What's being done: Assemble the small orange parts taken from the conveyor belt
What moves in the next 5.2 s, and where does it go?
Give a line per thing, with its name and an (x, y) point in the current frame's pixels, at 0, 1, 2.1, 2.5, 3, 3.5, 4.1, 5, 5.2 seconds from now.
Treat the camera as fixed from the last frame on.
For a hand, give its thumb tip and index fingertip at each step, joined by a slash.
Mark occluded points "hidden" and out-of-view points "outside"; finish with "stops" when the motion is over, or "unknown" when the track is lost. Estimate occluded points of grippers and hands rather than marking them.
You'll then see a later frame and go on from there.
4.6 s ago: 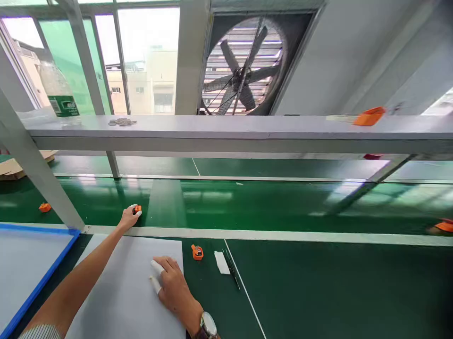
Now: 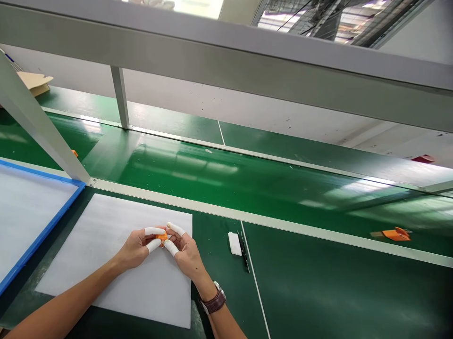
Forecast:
small orange plastic housing: (163, 237) (156, 224) (182, 196) (168, 239) (167, 238) (170, 234) (170, 237) stops
left hand: (161, 241)/(167, 232) (156, 231)/(157, 220) (188, 202)/(187, 193) (172, 250)/(174, 230) (168, 241)/(171, 234) (166, 242)/(170, 236) (167, 240)/(170, 230) (166, 241)/(171, 235) (168, 244)/(170, 234)
right hand: (164, 240)/(167, 224) (172, 233)/(172, 220) (184, 230)/(182, 216) (170, 241)/(169, 227) (169, 243)/(167, 228) (173, 235)/(172, 225) stops

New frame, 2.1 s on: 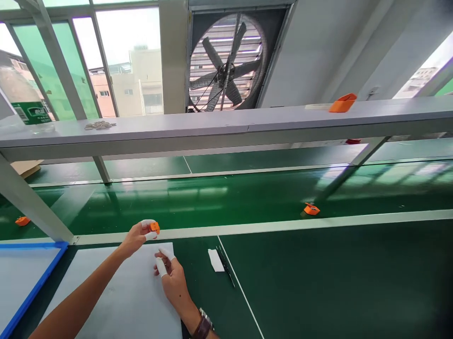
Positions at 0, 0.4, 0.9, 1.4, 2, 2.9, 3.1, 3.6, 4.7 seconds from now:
small orange plastic housing: (154, 228) (145, 272) (144, 273) (147, 268) (147, 271) (148, 269) (147, 272) (143, 270) (141, 275)
left hand: (158, 232)/(159, 224) (148, 282)/(151, 262) (145, 275)/(150, 268) (144, 276)/(147, 270) (145, 274)/(149, 265) (144, 276)/(148, 268) (146, 279)/(148, 267) (144, 278)/(147, 263) (142, 271)/(145, 271)
right hand: (158, 259)/(157, 247) (145, 273)/(146, 261) (144, 274)/(145, 262) (148, 267)/(151, 259) (148, 269)/(150, 261) (150, 267)/(153, 256) (148, 268)/(150, 258) (149, 273)/(146, 261) (148, 277)/(141, 266)

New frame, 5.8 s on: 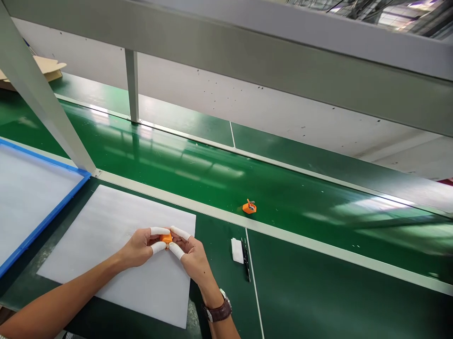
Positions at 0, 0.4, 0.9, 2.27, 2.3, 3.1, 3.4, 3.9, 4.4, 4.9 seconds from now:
small orange plastic housing: (167, 239) (169, 230) (163, 228) (163, 163) (162, 162) (145, 157) stops
small orange plastic housing: (249, 207) (249, 207) (249, 207) (249, 207) (249, 207) (214, 217) (192, 263) (166, 251) (162, 239) (163, 239)
left hand: (168, 244)/(174, 233) (164, 239)/(169, 236) (168, 244)/(169, 238) (172, 167)/(169, 160) (173, 169)/(171, 162) (191, 208)/(192, 195) (170, 247)/(177, 226) (166, 247)/(172, 234) (165, 235)/(167, 232) (164, 235)/(171, 228)
right hand: (169, 242)/(170, 226) (174, 237)/(176, 222) (173, 238)/(175, 223) (176, 232)/(173, 221) (176, 232)/(173, 221) (196, 227)/(191, 214) (183, 238)/(182, 226) (176, 242)/(173, 231) stops

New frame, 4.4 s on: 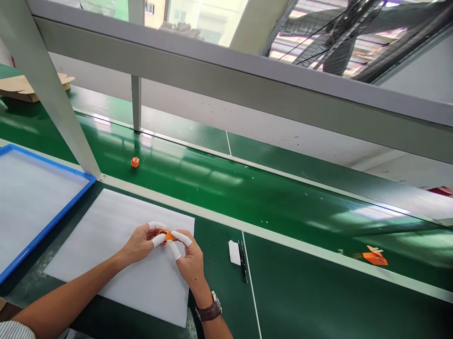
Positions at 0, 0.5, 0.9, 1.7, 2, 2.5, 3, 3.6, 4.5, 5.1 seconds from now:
small orange plastic housing: (165, 235) (166, 235) (166, 236) (166, 237) (168, 237) (166, 235) (168, 239) (171, 235) (176, 176) (158, 171)
left hand: (166, 235)/(168, 233) (166, 235)/(171, 229) (165, 240)/(173, 229) (166, 240)/(173, 230) (167, 238)/(172, 230) (165, 234)/(170, 226) (167, 242)/(173, 234) (166, 239)/(169, 239) (182, 175)/(180, 174) (170, 217)/(177, 218)
right hand: (171, 242)/(170, 234) (173, 242)/(171, 232) (172, 243)/(168, 232) (169, 239)/(167, 228) (172, 239)/(169, 227) (178, 237)/(172, 228) (170, 240)/(170, 227) (175, 237)/(175, 223) (176, 236)/(172, 225) (171, 239)/(166, 230)

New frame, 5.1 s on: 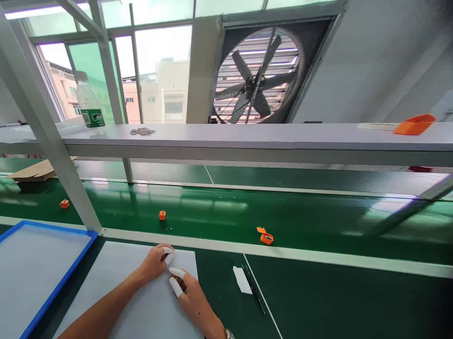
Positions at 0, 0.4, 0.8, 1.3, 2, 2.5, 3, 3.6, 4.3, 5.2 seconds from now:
small orange plastic housing: (266, 238) (266, 238) (266, 238) (266, 238) (266, 238) (266, 238) (207, 231) (169, 249) (158, 272) (160, 261)
left hand: (169, 257)/(175, 256) (170, 258)/(174, 258) (173, 257)/(174, 260) (171, 254)/(174, 258) (170, 258)/(174, 260) (168, 264)/(177, 261) (171, 264)/(177, 263) (174, 254)/(182, 253) (166, 277)/(172, 279) (164, 271)/(170, 266)
right hand: (171, 278)/(166, 271) (175, 265)/(175, 262) (177, 256)/(177, 258) (178, 253)/(177, 257) (180, 257)/(178, 257) (179, 265)/(172, 259) (209, 239)/(215, 226) (177, 262)/(181, 241) (172, 274)/(168, 265) (173, 278)/(165, 263)

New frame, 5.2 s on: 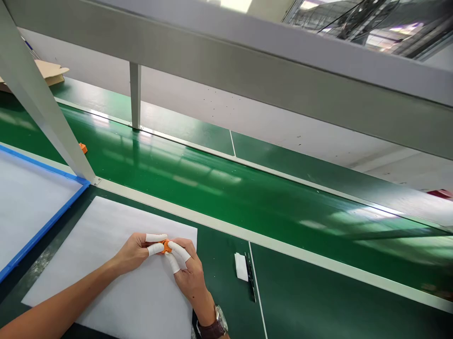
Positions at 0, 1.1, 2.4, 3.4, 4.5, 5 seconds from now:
small orange plastic housing: (165, 247) (162, 241) (157, 202) (173, 174) stops
left hand: (165, 247)/(171, 239) (165, 243)/(169, 236) (167, 217)/(165, 213) (179, 209)/(183, 208) (167, 231)/(169, 233) unknown
right hand: (172, 254)/(169, 242) (176, 248)/(173, 235) (179, 238)/(176, 225) (169, 254)/(161, 243) unknown

